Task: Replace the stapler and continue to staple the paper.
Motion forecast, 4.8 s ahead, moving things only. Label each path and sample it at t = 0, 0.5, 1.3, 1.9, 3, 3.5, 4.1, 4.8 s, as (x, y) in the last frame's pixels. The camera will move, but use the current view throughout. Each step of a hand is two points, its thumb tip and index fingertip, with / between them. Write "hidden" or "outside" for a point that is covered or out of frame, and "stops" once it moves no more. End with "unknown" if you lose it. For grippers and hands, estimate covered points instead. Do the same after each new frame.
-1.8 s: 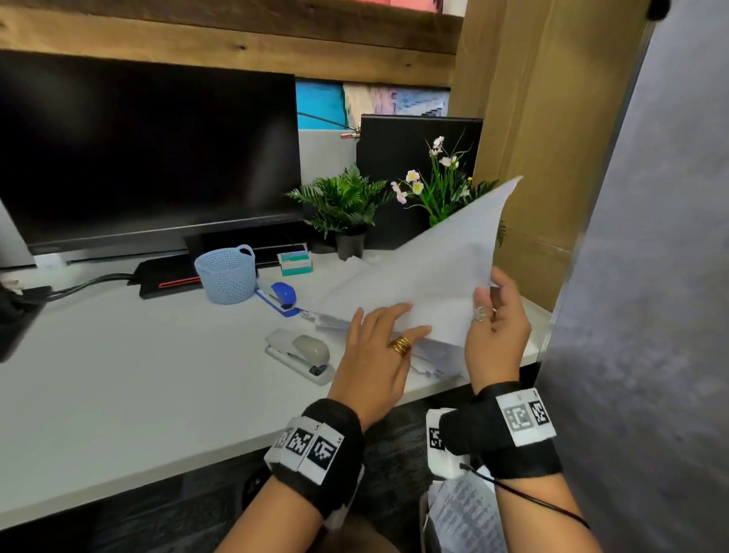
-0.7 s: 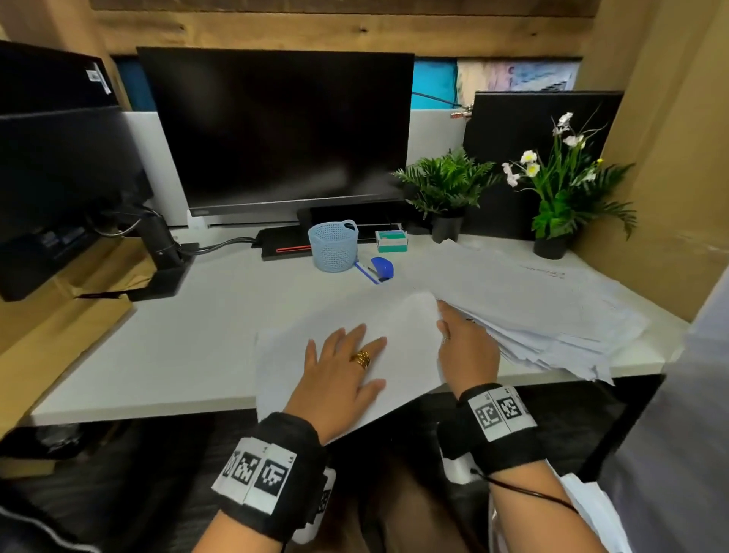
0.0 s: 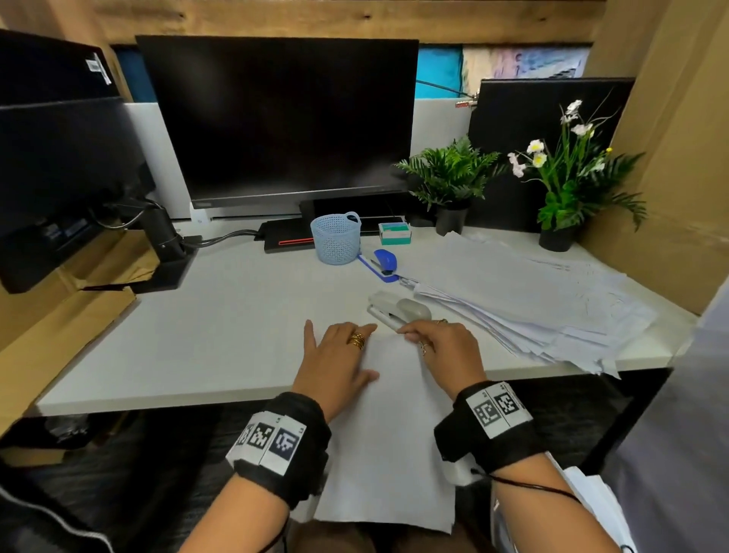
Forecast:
gray stapler: (400, 310) (389, 310) (427, 292) (461, 305) (442, 313) (419, 320) (424, 323) (424, 323)
blank white paper sheets: (387, 428) (394, 415) (390, 402) (393, 427) (384, 446) (371, 451) (406, 393) (480, 411)
left hand: (380, 365)/(374, 318) (373, 354)/(356, 332) (386, 332)/(381, 337) (420, 329)/(416, 334) (409, 346)/(404, 351) (385, 353)/(389, 353) (397, 346)/(404, 344) (475, 378)/(474, 359)
right hand: (418, 340)/(397, 330) (394, 318)/(409, 305) (410, 299)/(421, 284) (444, 283)/(439, 286) (432, 284)/(423, 292) (413, 305)/(430, 305) (441, 349)/(427, 346) (537, 392)/(494, 374)

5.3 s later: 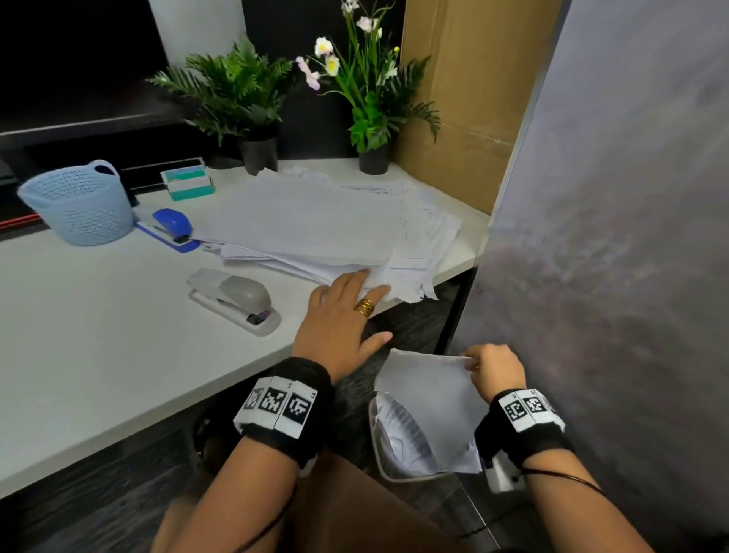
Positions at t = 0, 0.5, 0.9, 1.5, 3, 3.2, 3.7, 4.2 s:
gray stapler: (233, 301) (233, 301) (233, 301) (233, 301) (233, 301) (233, 301) (225, 299) (229, 228)
blank white paper sheets: (433, 405) (410, 424) (412, 417) (429, 434) hidden hidden hidden hidden
creased white paper sheets: (308, 217) (308, 217) (308, 217) (308, 220) outside (143, 477) (200, 459) (178, 457)
left hand: (390, 328)/(382, 290) (391, 328)/(385, 286) (380, 308)/(374, 262) (358, 290)/(363, 275) (82, 317)/(114, 284) (113, 350)/(132, 291) (171, 358)/(133, 344) (155, 354)/(155, 348)
right hand: (479, 367)/(461, 358) (421, 416)/(425, 387) (415, 378)/(421, 364) (394, 239)/(406, 268) (170, 278)/(147, 247) (194, 345)/(146, 317) (209, 272)/(242, 263) (211, 222)/(221, 220)

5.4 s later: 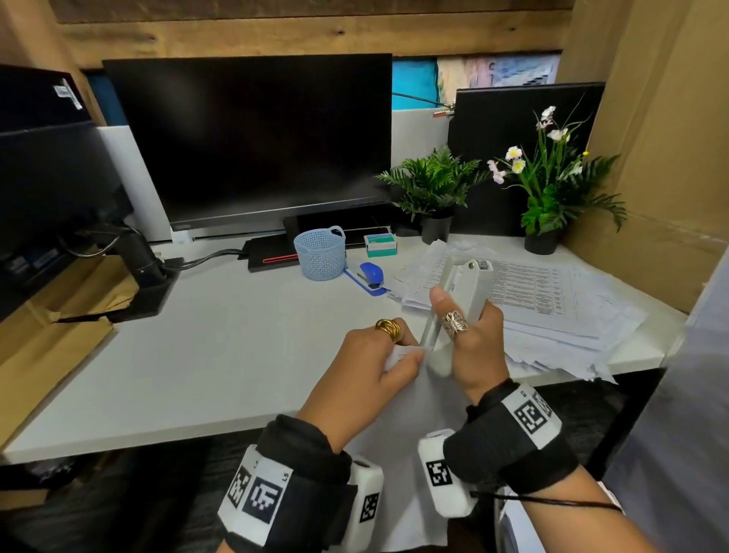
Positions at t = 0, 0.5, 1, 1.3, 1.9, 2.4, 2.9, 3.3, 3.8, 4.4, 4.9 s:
gray stapler: (458, 310) (455, 314) (419, 317) (407, 339) (413, 342) stops
creased white paper sheets: (399, 439) (398, 444) (372, 451) (370, 440) (410, 419) (475, 444) (615, 510) (559, 529) (570, 513) stops
printed paper sheets: (530, 294) (530, 294) (530, 294) (530, 294) (530, 294) (530, 294) (530, 294) (530, 294) (530, 294) (498, 286) (538, 268)
left hand: (422, 348)/(416, 357) (419, 358)/(416, 370) (363, 352)/(364, 355) (360, 360)/(366, 358) (398, 373)/(396, 377) (465, 393)/(462, 391) (546, 382)/(543, 366) (542, 378)/(538, 362) (536, 384)/(524, 327) (524, 383)/(518, 332) (519, 381)/(517, 330)
right hand: (430, 294)/(435, 299) (446, 279)/(431, 284) (398, 285)/(406, 299) (392, 327)/(415, 324) (442, 374)/(438, 386) (522, 424)/(498, 406) (695, 491)/(659, 465) (592, 505)/(582, 480) (597, 407)/(589, 408) (562, 315)/(597, 317) (619, 295)/(611, 278)

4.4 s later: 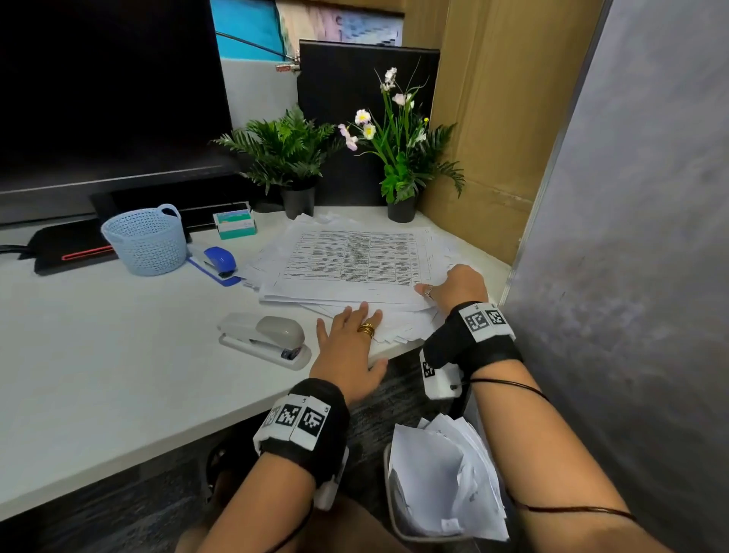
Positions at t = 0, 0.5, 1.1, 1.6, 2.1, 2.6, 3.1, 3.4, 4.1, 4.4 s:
gray stapler: (264, 340) (264, 340) (264, 340) (264, 340) (260, 322) (282, 278) (281, 301) (271, 307) (277, 337) (263, 325)
printed paper sheets: (351, 262) (383, 241) (270, 203) (204, 444) (197, 467) (213, 457) (221, 471) (228, 477) (215, 478) (207, 441)
left hand: (387, 355)/(379, 305) (382, 355)/(377, 304) (291, 273)/(297, 244) (120, 346)/(93, 320) (142, 353)/(136, 365) (189, 353)/(176, 371) (222, 359)/(208, 386) (255, 381)/(235, 389) (198, 388)/(209, 383) (183, 367)/(185, 363)
right hand: (417, 282)/(446, 279) (459, 258)/(452, 242) (392, 262)/(380, 243) (274, 337)/(268, 349) (261, 331)/(275, 311) (254, 260)/(253, 262) (249, 282)/(249, 295) (229, 293)/(237, 306) (266, 329)/(282, 321) (234, 369)/(216, 357)

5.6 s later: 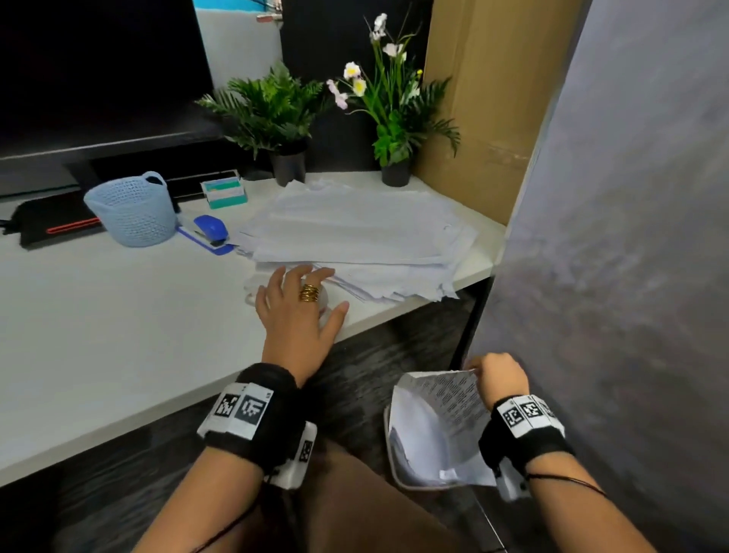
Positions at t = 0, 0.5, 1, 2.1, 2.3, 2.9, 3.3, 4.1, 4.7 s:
gray stapler: (257, 291) (257, 291) (257, 291) hidden hidden hidden (267, 288) (282, 297) (296, 301)
printed paper sheets: (444, 416) (421, 429) (433, 431) hidden hidden hidden hidden hidden hidden
paper sheets with printed table: (347, 226) (347, 226) (347, 226) (139, 237) (162, 385) (208, 409) (230, 435) (245, 448) (243, 449)
left hand: (343, 302)/(331, 272) (344, 308)/(330, 277) (340, 312)/(329, 277) (101, 236)/outside (34, 276)/outside (141, 329)/(143, 334) (189, 338)/(183, 338) (246, 348)/(232, 355) (256, 350)/(248, 371)
right hand: (486, 376)/(467, 370) (422, 418)/(431, 382) (416, 252)/(415, 217) (313, 247)/(295, 235) (272, 298)/(254, 303) (239, 267)/(241, 270) (261, 292)/(284, 272) (254, 276)/(259, 281) (262, 283)/(268, 294)

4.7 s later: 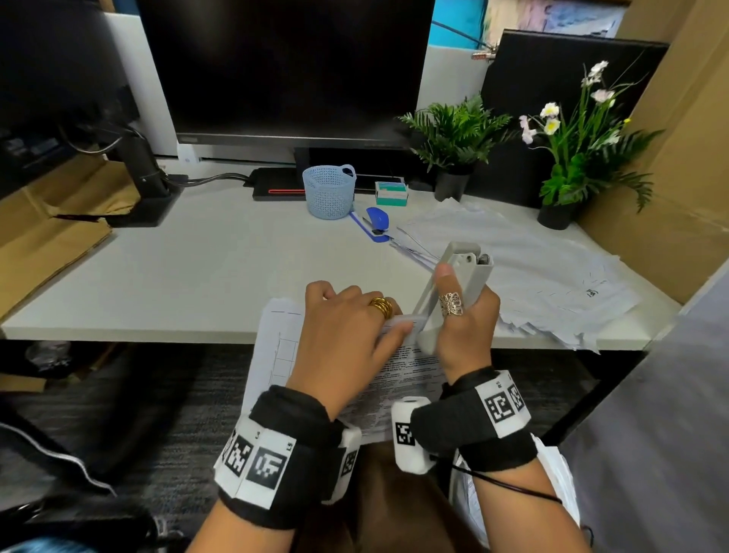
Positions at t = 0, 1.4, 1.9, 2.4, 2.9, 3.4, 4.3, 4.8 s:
gray stapler: (456, 291) (442, 308) (413, 265) (411, 300) (420, 287) stops
paper sheets with printed table: (376, 388) (365, 408) (351, 386) (360, 373) (398, 353) (449, 395) (501, 475) (494, 470)
left hand: (412, 317)/(396, 332) (420, 370)/(372, 356) (379, 340)/(357, 324) (367, 339)/(338, 346) (384, 346)/(378, 356) (445, 363)/(434, 360) (472, 307)/(471, 299) (472, 309)/(473, 307)
right hand: (442, 266)/(434, 278) (434, 277)/(430, 289) (399, 241)/(416, 242) (387, 278)/(413, 265) (433, 347)/(418, 352) (502, 388)/(503, 359) (547, 451)/(544, 448) (500, 413)/(517, 409)

